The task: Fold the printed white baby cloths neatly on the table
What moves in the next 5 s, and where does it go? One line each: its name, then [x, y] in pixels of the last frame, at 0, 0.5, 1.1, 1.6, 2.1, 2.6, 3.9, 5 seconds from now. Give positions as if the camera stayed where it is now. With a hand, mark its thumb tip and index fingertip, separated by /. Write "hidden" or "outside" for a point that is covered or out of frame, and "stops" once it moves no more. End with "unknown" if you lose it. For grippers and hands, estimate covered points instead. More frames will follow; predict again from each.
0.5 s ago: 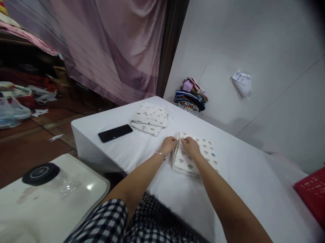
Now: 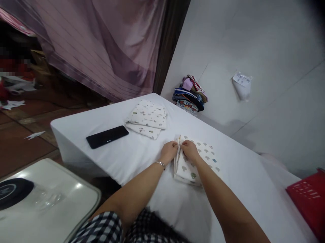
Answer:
left hand: [176, 146]/[178, 145] [177, 145]/[179, 144] [180, 145]/[179, 145] [182, 147]/[178, 146] [181, 149]/[177, 145] [174, 148]/[173, 151] [175, 153]/[175, 155] [177, 154]/[175, 155]
right hand: [182, 146]/[181, 146] [180, 145]/[179, 145] [184, 143]/[181, 140] [182, 136]/[180, 136] [182, 137]/[181, 133] [186, 149]/[183, 148] [180, 158]/[178, 155] [179, 144]/[177, 140]

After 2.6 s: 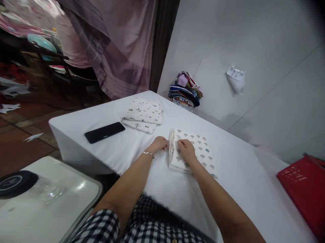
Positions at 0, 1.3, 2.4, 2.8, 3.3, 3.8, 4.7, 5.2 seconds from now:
white cloth with grey mushroom print: [191, 153] [191, 153] [191, 153] [189, 152] [189, 151] [191, 152] [212, 159] [216, 161]
left hand: [169, 142]/[168, 144] [170, 146]/[170, 147] [172, 147]/[170, 148] [172, 145]/[170, 146] [172, 145]/[170, 145] [173, 144]/[168, 141] [196, 150]/[190, 147] [191, 159]/[190, 160]
right hand: [179, 141]/[178, 141] [175, 150]/[173, 147] [174, 138]/[172, 134] [175, 137]/[174, 133] [197, 144]/[197, 140] [210, 155]/[208, 156] [231, 169]/[233, 166] [196, 172]/[197, 160]

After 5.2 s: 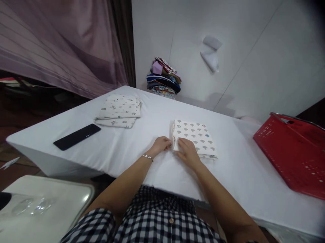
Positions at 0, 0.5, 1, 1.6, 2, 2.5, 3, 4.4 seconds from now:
white cloth with grey mushroom print: [193, 138] [191, 138] [189, 138] [189, 138] [189, 138] [191, 139] [192, 138] [183, 142]
left hand: [171, 142]/[171, 143] [172, 143]/[172, 146] [176, 146]/[172, 145] [176, 147]/[172, 146] [176, 147]/[172, 145] [175, 147]/[172, 145] [174, 145]/[171, 143] [161, 136]/[156, 131]
right hand: [176, 152]/[176, 141] [179, 153]/[174, 145] [185, 144]/[181, 141] [173, 127]/[173, 123] [171, 126]/[172, 122] [204, 133]/[208, 130] [208, 143]/[207, 144] [208, 138]/[208, 138]

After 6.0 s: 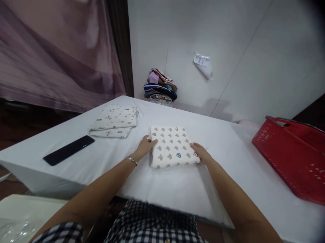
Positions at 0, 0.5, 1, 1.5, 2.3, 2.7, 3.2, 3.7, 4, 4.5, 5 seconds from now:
white cloth with grey mushroom print: [173, 146] [165, 143] stops
left hand: [157, 141]/[149, 135] [151, 135]/[150, 129] [188, 141]/[182, 143] [188, 145]/[182, 144] [182, 144]/[180, 145] [183, 144]/[181, 145] [182, 143]/[181, 144] [181, 142]/[179, 144] [181, 142]/[179, 145] [184, 142]/[180, 145] [182, 142]/[178, 143]
right hand: [190, 143]/[192, 142] [184, 154]/[190, 150] [185, 155]/[189, 147] [184, 156]/[182, 148] [185, 154]/[183, 149] [186, 145]/[187, 149] [183, 145]/[185, 147] [185, 146]/[185, 146] [181, 147]/[183, 150] [183, 145]/[185, 147] [186, 144]/[188, 147]

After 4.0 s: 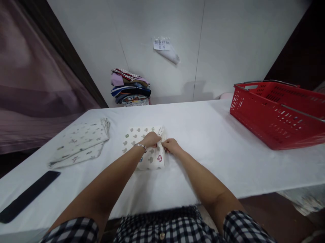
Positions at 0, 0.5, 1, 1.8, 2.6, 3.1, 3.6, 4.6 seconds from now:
right hand: [161, 145]/[164, 147] [161, 143]/[163, 145] [162, 141]/[165, 143] [161, 143]/[165, 147] [162, 143]/[163, 144] [162, 142]/[161, 144] [162, 142]/[164, 145] [166, 139]/[167, 142]

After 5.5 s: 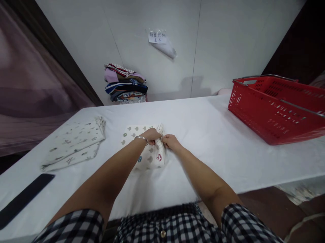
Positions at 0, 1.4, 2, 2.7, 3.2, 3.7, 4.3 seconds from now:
right hand: [161, 140]/[163, 141] [162, 140]/[163, 141] [161, 139]/[162, 140] [163, 140]/[162, 138] [161, 137]/[163, 134] [162, 141]/[164, 133] [162, 139]/[165, 132]

